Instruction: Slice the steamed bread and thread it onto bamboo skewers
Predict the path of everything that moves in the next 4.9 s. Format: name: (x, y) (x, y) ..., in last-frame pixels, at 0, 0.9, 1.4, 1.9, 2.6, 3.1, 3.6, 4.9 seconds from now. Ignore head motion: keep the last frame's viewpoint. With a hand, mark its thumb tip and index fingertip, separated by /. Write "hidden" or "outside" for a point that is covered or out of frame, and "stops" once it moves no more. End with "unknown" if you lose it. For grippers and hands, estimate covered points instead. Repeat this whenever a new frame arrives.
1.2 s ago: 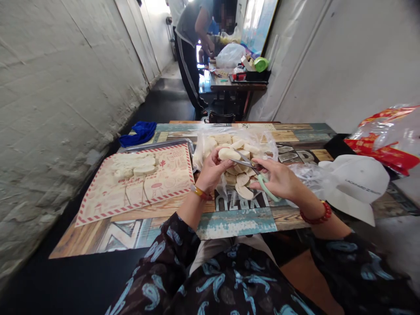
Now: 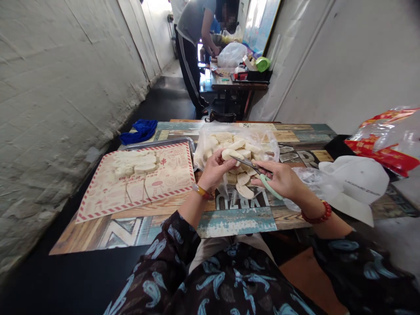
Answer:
mint-green handled scissors: (260, 174) (262, 174) (262, 175) (260, 175) (279, 182) (284, 161) (287, 170) hidden
piece of white steamed bread: (232, 155) (234, 156) (239, 160) (236, 162) (222, 148) (226, 138) hidden hidden
left hand: (239, 161)/(234, 155) (239, 161)/(236, 154) (244, 166)/(243, 161) (243, 166)/(241, 164) (228, 151)/(226, 140) (229, 143)/(229, 132) (240, 171)/(246, 159) (219, 187)/(214, 170)
right hand: (252, 182)/(250, 167) (254, 184)/(254, 167) (253, 183)/(250, 164) (250, 180)/(249, 176) (269, 185)/(267, 176) (277, 163)/(278, 159) (280, 178)/(278, 165) unknown

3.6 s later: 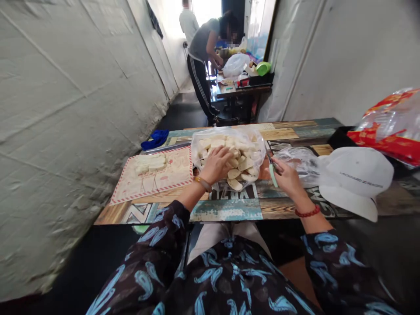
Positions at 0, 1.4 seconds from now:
left hand: (228, 167)/(233, 156) (210, 181)/(206, 167)

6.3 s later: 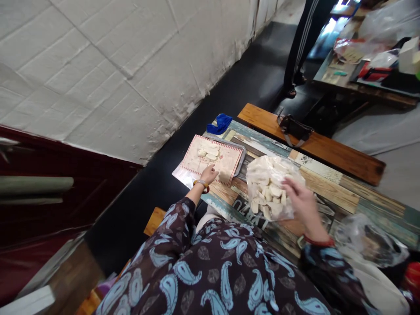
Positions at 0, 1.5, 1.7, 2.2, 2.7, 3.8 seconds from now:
tray lined with red-striped paper: (212, 158) (207, 144) (207, 145) (207, 148) stops
left hand: (218, 172)/(217, 165) (197, 140)/(195, 136) (194, 146)/(195, 146) (202, 156)/(201, 157) (198, 153)/(200, 155) (196, 167)/(205, 159)
right hand: (284, 186)/(282, 179) (238, 162)/(241, 162) (228, 163)/(228, 164) (208, 161)/(209, 163) (207, 160)/(211, 160) (216, 178)/(217, 166)

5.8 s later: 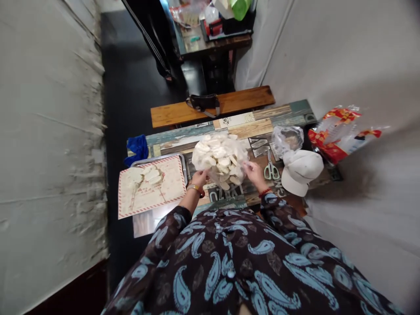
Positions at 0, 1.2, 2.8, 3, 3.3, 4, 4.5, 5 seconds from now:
right hand: (242, 165)/(243, 165) (249, 142)/(250, 149) (249, 151)/(248, 145) (232, 176)/(225, 167) (207, 179)/(199, 166) (238, 168)/(229, 160) (240, 166)/(233, 157) (232, 186)/(225, 173)

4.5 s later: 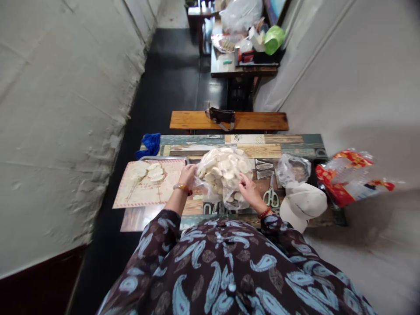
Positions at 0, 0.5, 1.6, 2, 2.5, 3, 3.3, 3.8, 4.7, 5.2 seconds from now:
plastic bag of steamed bread slices: (224, 173) (223, 173) (221, 177) (220, 179) (218, 182) (218, 180) (216, 180) (213, 181) (213, 179) (210, 185)
right hand: (238, 184)/(233, 173) (226, 202)/(222, 187) (218, 201)/(215, 189) (217, 198)/(216, 193) (244, 171)/(242, 172) (248, 161)/(249, 161) (249, 159)/(249, 159) (250, 161)/(247, 159) (203, 189)/(200, 178) (211, 170)/(209, 169)

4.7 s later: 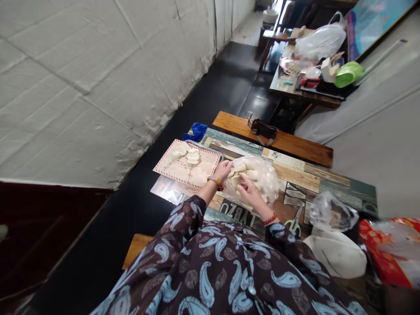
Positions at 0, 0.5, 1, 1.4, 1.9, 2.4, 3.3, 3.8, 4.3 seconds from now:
bundle of bamboo skewers: hidden hidden hidden hidden hidden (37, 161) (37, 161) (134, 184) (140, 184)
left hand: (233, 161)/(233, 168) (231, 163)/(230, 167) (228, 159)/(227, 160) (240, 168)/(234, 155) (233, 164)/(237, 165) (230, 168)/(230, 163) (188, 177)/(189, 176) (155, 187)/(147, 180) (155, 196)/(151, 198)
right hand: (237, 185)/(237, 175) (253, 172)/(249, 170) (257, 161)/(251, 154) (255, 163)/(251, 157) (255, 159)/(255, 163) (250, 157)/(250, 163) (198, 183)/(196, 180) (172, 196)/(175, 196) (146, 211)/(148, 208)

